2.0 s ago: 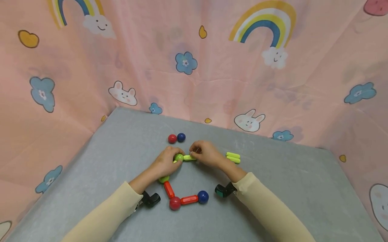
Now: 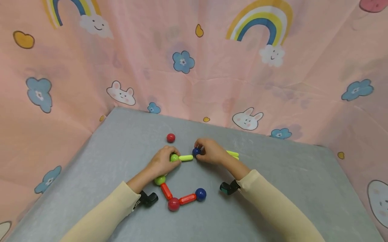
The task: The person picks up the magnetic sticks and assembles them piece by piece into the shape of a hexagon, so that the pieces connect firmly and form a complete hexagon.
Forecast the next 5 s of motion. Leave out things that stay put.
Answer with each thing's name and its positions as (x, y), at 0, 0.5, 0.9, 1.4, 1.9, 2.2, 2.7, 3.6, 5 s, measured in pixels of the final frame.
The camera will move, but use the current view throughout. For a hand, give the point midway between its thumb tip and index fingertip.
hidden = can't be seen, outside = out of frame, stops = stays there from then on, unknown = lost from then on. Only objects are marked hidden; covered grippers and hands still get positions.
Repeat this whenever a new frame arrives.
magnetic stick and ball assembly: (166, 191) (166, 191) (166, 192) (166, 191) (166, 191) (167, 193) (175, 201) (181, 202) (181, 201)
lime green magnetic stick: (233, 158) (233, 158) (233, 158) (233, 158) (231, 158) (231, 158) (230, 158) (230, 160) (202, 155)
right hand: (201, 152) (202, 157) (203, 159) (212, 161) (232, 160) (237, 159) (235, 159) (236, 160) (207, 155)

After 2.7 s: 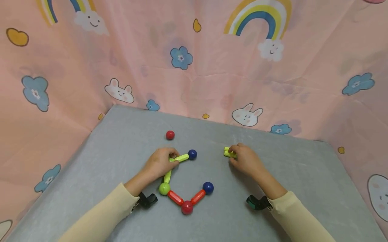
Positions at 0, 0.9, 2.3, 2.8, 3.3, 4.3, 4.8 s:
blue magnetic ball: (192, 155) (191, 154) (191, 155) (189, 154) (185, 154) stops
red magnetic ball: (170, 135) (170, 135) (170, 135) (170, 135) (170, 135) (169, 136) (191, 138)
lime green magnetic stick: (230, 155) (229, 157) (201, 152) (200, 151) (194, 150) stops
right hand: (235, 156) (235, 156) (206, 152) (207, 150) (195, 137) (175, 135) (196, 137)

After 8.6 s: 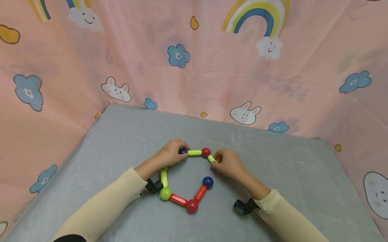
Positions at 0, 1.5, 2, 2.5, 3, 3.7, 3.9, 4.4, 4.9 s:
magnetic stick and ball assembly: (178, 200) (178, 199) (178, 200) (184, 193) (194, 185) (194, 177) (193, 177) (191, 174) (189, 169)
blue magnetic ball: (183, 152) (181, 153) (183, 153) (191, 150) (199, 145) (202, 141) (202, 140) (206, 140) (210, 139)
red magnetic ball: (206, 153) (205, 156) (206, 158) (213, 156) (220, 151) (223, 148) (223, 149) (225, 151) (228, 153)
lime green magnetic stick: (195, 153) (194, 154) (194, 155) (202, 152) (210, 148) (212, 144) (212, 144) (215, 145) (219, 146)
lime green magnetic stick: (212, 159) (207, 166) (206, 168) (214, 165) (222, 161) (224, 158) (224, 158) (225, 159) (226, 161)
left hand: (194, 152) (170, 165) (171, 165) (180, 159) (188, 153) (190, 145) (189, 147) (191, 148) (193, 143)
right hand: (218, 162) (213, 165) (212, 168) (217, 166) (226, 162) (228, 159) (228, 159) (231, 155) (230, 156)

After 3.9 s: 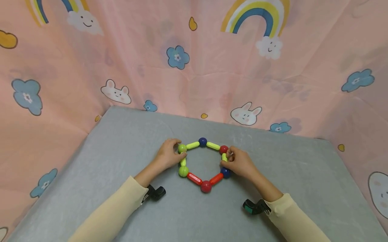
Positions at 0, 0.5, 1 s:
magnetic stick and ball assembly: (194, 179) (192, 176) (190, 171)
blue magnetic ball: (202, 142) (206, 142) (211, 141)

